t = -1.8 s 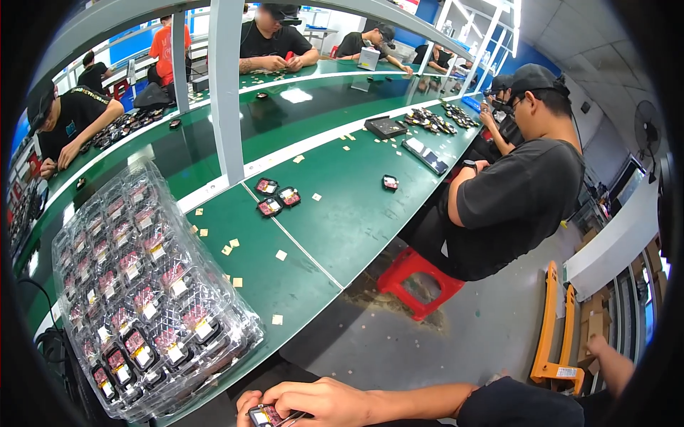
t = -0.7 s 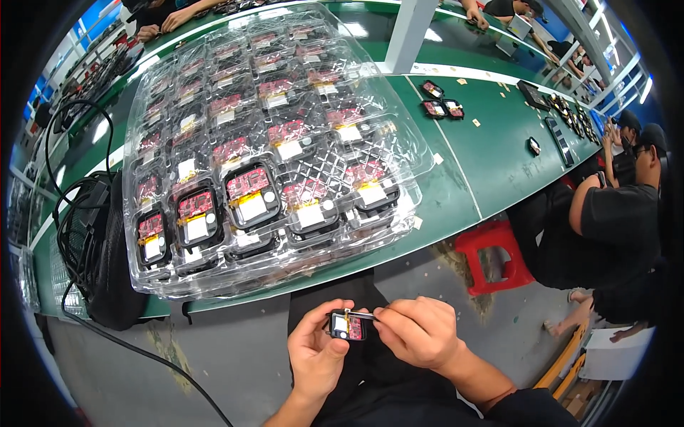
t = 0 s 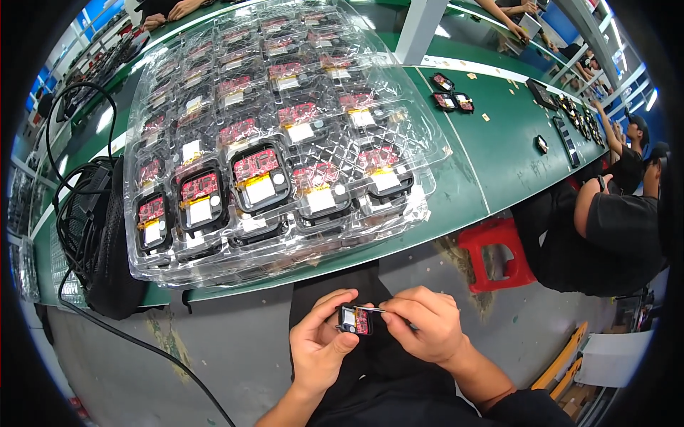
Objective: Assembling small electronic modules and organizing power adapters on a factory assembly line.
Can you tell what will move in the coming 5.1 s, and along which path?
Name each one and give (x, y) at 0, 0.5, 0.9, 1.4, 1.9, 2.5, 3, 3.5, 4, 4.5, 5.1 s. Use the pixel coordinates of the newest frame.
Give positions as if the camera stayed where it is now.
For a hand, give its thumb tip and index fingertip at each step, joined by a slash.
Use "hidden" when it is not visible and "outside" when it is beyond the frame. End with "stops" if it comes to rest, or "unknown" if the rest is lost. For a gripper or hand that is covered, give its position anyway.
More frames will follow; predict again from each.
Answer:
small black module with red circuit board: (356, 320) (356, 321) (356, 323) (218, 265) hidden hidden hidden hidden (315, 186) (323, 184) (309, 165)
small black module with red circuit board: (542, 144) (542, 144) (542, 144) (542, 144) (540, 141) (534, 136) (538, 136) (529, 134) (535, 142) stops
metal tweezers: (373, 310) (375, 310) (375, 309) (502, 137) (522, 140) (519, 136) (522, 136) (516, 135) (534, 148) stops
left hand: (356, 340)/(349, 293) (354, 337)/(349, 294) (359, 346)/(346, 296) (251, 325)/(188, 290) (279, 205)/(277, 192) (288, 196)/(276, 148) unknown
right hand: (385, 313)/(386, 306) (386, 314)/(387, 307) (391, 308)/(394, 299) (502, 145)/(507, 137) (524, 149)/(529, 146) (521, 149)/(525, 140) (525, 148)/(527, 140) (523, 147)/(524, 138) (534, 150)/(535, 140) stops

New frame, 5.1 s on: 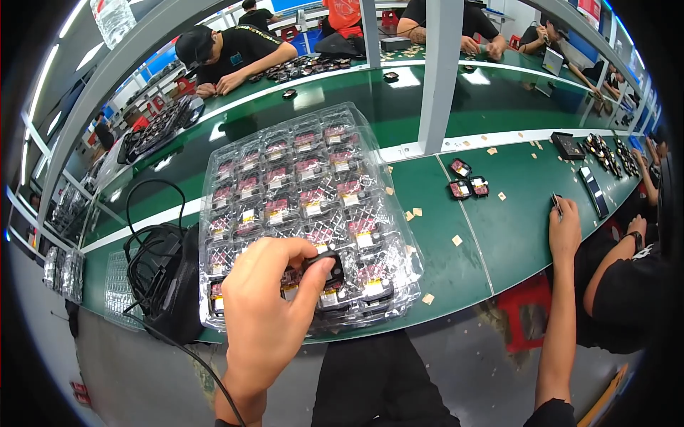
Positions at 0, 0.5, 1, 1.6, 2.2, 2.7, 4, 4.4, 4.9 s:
small black module with red circuit board: (325, 269) (346, 274) (345, 288) (350, 282) stops
small black module with red circuit board: (556, 202) (555, 200) (559, 204) (462, 326) (368, 372) (358, 372) (381, 386) (389, 293) (388, 264)
metal tweezers: (558, 206) (558, 203) (558, 203) (475, 336) (387, 387) (379, 364) (393, 395) (406, 362) (391, 339)
left hand: (322, 263)/(306, 256) (339, 269)/(326, 255) (360, 318)/(345, 283) (379, 407)/(374, 389) (355, 383)/(361, 347) (346, 384)/(354, 349) (390, 394)/(375, 380) (409, 384)/(402, 369) (410, 381)/(413, 368)
right hand: (557, 208)/(558, 198) (557, 206)/(558, 196) (556, 207)/(559, 198) (446, 343)/(468, 308) (362, 404)/(379, 367) (391, 367)/(381, 359) (369, 398)/(378, 378) (404, 316)/(409, 302) (403, 310)/(389, 276)

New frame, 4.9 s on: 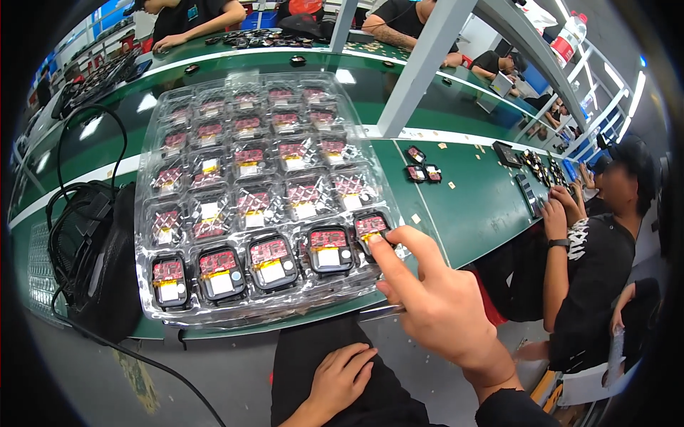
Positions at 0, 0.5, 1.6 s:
small black module with red circuit board: (373, 232) (362, 233) (354, 236)
small black module with red circuit board: (416, 173) (416, 173) (407, 219)
metal tweezers: (383, 312) (382, 311) (410, 232)
right hand: (388, 280)/(379, 242) (391, 286)/(374, 245) (403, 231)/(416, 221)

